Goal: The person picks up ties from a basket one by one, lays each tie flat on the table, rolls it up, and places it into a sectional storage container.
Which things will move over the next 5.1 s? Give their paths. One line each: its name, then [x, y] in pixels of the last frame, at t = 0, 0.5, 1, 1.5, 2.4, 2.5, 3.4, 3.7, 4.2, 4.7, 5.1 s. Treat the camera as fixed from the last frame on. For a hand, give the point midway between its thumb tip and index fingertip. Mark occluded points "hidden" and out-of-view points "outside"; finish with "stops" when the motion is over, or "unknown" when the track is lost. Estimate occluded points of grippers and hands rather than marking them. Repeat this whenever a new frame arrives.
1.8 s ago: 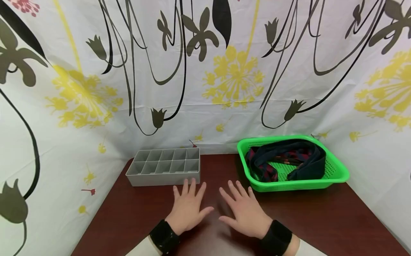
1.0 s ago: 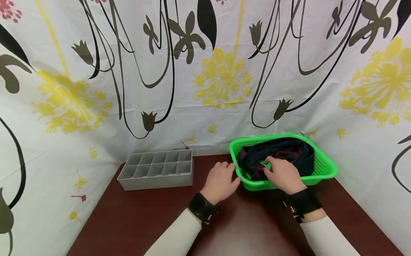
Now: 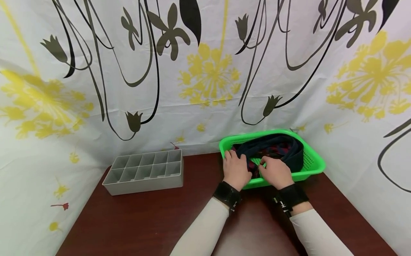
dark blue necktie: [265, 142] [264, 142] [263, 141] [261, 141] [255, 162] [253, 163] [238, 166] [233, 164] [236, 167] stops
left hand: [249, 165] [249, 166] [248, 165] [254, 175] [226, 166] [222, 167] [214, 165] [196, 155] stops
right hand: [263, 167] [262, 166] [263, 167] [267, 170] [278, 164] [278, 163] [253, 164] [257, 168] [261, 169] [260, 172] [260, 172]

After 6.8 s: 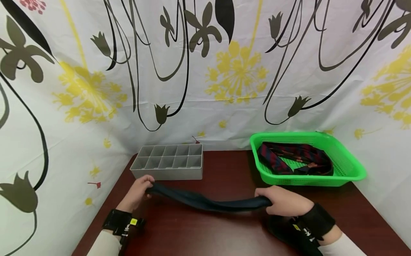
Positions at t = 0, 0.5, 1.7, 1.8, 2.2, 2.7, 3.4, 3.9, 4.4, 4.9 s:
dark blue necktie: [222, 206] [224, 202] [228, 197] stops
left hand: [154, 184] [149, 193] [142, 190] stops
right hand: [265, 207] [279, 206] [299, 204] [287, 215] [282, 225] [279, 225] [303, 209] [310, 209] [304, 213] [306, 200]

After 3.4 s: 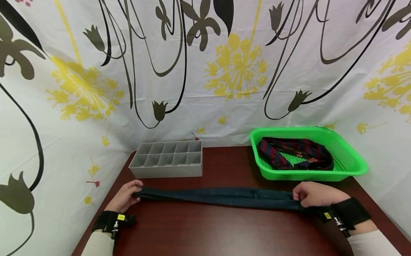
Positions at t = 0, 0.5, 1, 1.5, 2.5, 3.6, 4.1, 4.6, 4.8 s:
dark blue necktie: [230, 197] [232, 198] [231, 197] [231, 195] [233, 195] [232, 195] [250, 199] [259, 200] [256, 199]
left hand: [144, 187] [142, 187] [142, 187] [143, 188] [145, 188] [147, 190] [166, 199] stops
right hand: [305, 205] [312, 205] [306, 209] [308, 196] [329, 197] [280, 200] [306, 204] [194, 202] [186, 201]

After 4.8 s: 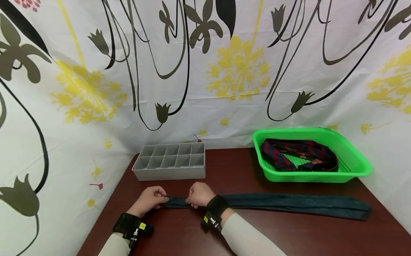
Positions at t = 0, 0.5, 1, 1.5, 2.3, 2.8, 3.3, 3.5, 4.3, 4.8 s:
left hand: [168, 199] [169, 199] [167, 198] [176, 197] [186, 202] [183, 202] [182, 201] [182, 201] [185, 202] [188, 203]
right hand: [190, 203] [190, 202] [187, 204] [187, 204] [193, 197] [199, 202] [203, 204] [202, 204] [194, 203] [199, 195]

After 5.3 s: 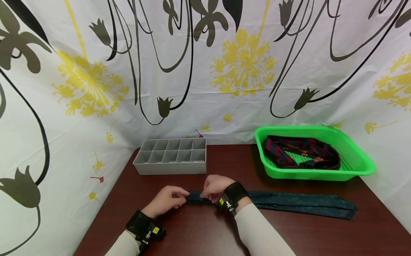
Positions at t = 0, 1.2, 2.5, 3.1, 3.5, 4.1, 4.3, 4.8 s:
dark blue necktie: [263, 200] [257, 201] [261, 202] [265, 203] [281, 204] [234, 206] [233, 205] [234, 199]
left hand: [189, 199] [186, 198] [187, 196] [201, 191] [216, 196] [225, 209] [227, 207] [233, 204]
right hand: [207, 199] [200, 198] [208, 197] [212, 195] [231, 195] [236, 197] [244, 206] [239, 199]

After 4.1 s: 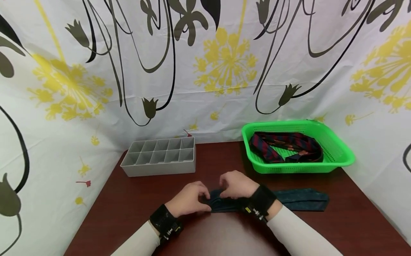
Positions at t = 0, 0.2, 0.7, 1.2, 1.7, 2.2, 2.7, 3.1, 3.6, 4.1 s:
dark blue necktie: [222, 203] [221, 202] [221, 196] [220, 196] [221, 194] stops
left hand: [213, 206] [215, 204] [220, 201] [221, 199] stops
right hand: [223, 194] [231, 202] [226, 196] [223, 197] [228, 199] [226, 200] [223, 197] [225, 197] stops

